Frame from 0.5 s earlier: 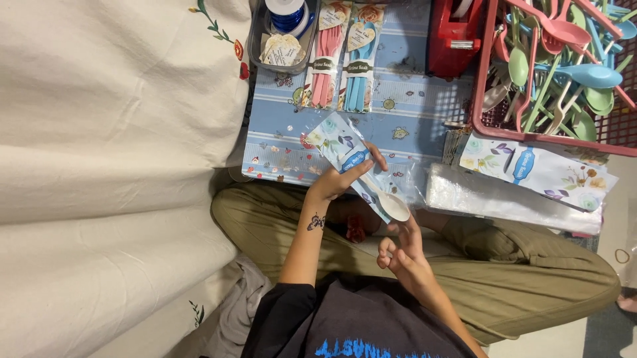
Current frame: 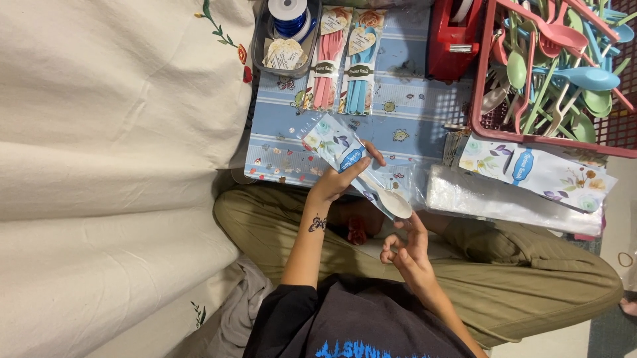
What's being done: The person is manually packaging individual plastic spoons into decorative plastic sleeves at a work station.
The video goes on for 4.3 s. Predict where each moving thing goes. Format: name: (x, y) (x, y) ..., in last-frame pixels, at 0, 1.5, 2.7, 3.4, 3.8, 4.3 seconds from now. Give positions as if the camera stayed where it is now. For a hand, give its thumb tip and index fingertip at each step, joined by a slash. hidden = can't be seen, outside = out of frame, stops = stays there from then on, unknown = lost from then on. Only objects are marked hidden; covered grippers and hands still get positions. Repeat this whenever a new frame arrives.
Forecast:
clear plastic sleeve with floral card: (357, 167) (363, 177) (358, 178) (353, 188) (355, 180) (359, 177)
white plastic spoon: (380, 191) (359, 177) (349, 176) (333, 174) (335, 168) (342, 166)
left hand: (371, 156)/(379, 161) (343, 148)/(359, 134) (340, 148)/(357, 137) (313, 140)/(321, 124) (315, 136)/(327, 120) (317, 135)/(334, 124)
right hand: (401, 251)/(411, 215) (405, 231)/(395, 206) (393, 235)/(380, 213) (402, 245)/(394, 253) (457, 227)/(451, 222) (564, 123)/(558, 152)

